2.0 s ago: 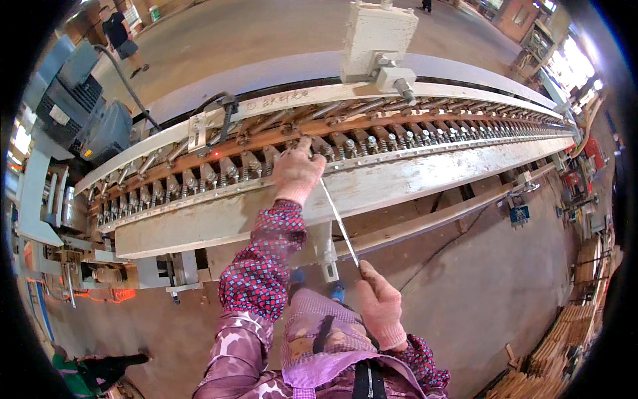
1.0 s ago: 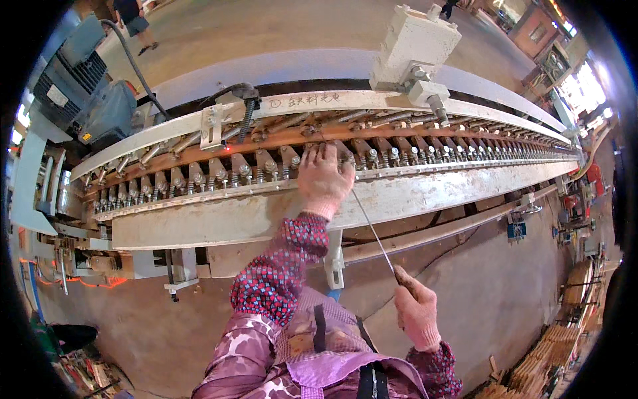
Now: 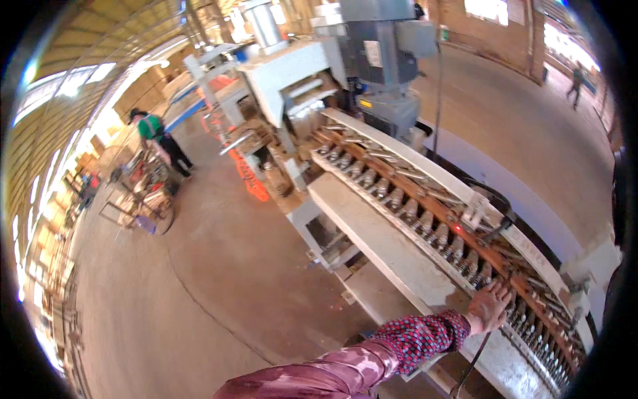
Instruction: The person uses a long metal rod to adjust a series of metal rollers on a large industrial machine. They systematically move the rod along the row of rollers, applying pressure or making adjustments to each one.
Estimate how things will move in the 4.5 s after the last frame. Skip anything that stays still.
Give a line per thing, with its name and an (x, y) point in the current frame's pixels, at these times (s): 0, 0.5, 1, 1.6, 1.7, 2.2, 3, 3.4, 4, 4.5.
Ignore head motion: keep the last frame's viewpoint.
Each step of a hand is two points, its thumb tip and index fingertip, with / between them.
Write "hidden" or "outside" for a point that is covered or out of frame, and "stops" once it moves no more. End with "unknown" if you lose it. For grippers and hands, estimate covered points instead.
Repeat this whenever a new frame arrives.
right hand: (448, 397)/(447, 397) (441, 365)/(442, 363) (437, 356)/(436, 353) stops

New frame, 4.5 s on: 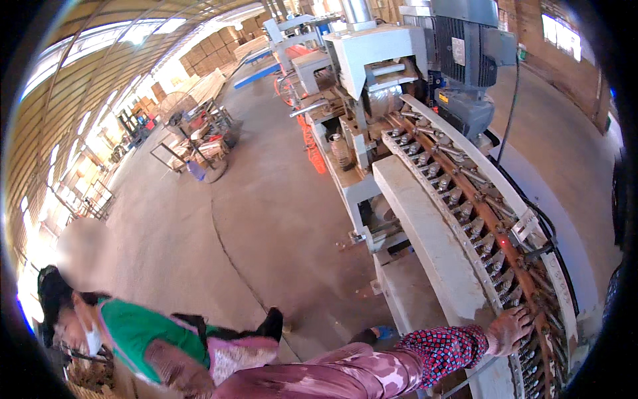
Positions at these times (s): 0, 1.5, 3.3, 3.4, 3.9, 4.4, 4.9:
long flat metal rod: (480, 369) (467, 369) (457, 367) (457, 369) (457, 371) (452, 362) (452, 361)
left hand: (519, 341)/(533, 321) (495, 330)/(512, 310) (499, 323)/(515, 305) (499, 324)/(515, 305) (496, 329)/(512, 309) (492, 329)/(505, 313) (492, 334)/(504, 314)
right hand: (444, 367)/(441, 364) outside/(406, 396) (398, 386)/(407, 385) (396, 387)/(406, 386) (393, 392)/(400, 390) (389, 398)/(400, 395) (371, 390)/(390, 392)

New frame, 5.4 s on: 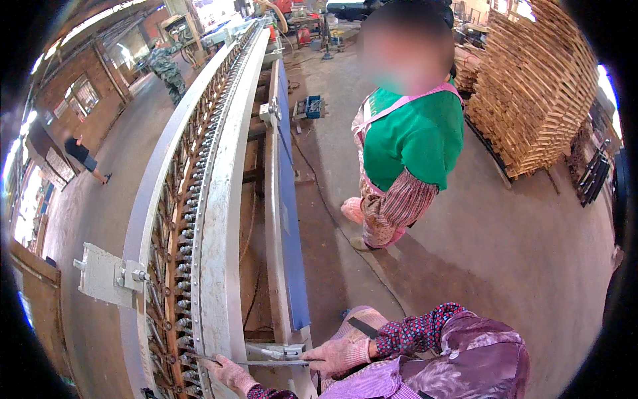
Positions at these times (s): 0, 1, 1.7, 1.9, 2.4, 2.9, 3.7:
long flat metal rod: (253, 363) (254, 363) (246, 347) (236, 350) (223, 358) (216, 358) (215, 363)
left hand: (215, 357)/(200, 360) (216, 358)/(202, 360) (217, 347)/(213, 348) (211, 344)/(209, 344) (194, 352)/(194, 349) (191, 350)/(189, 346) (188, 354)/(188, 349)
right hand: (324, 373)/(311, 363) (318, 370)/(306, 361) (323, 350)/(311, 342) (318, 347)/(302, 338) (290, 361)/(268, 352) (281, 362)/(259, 355) (283, 371)/(258, 361)

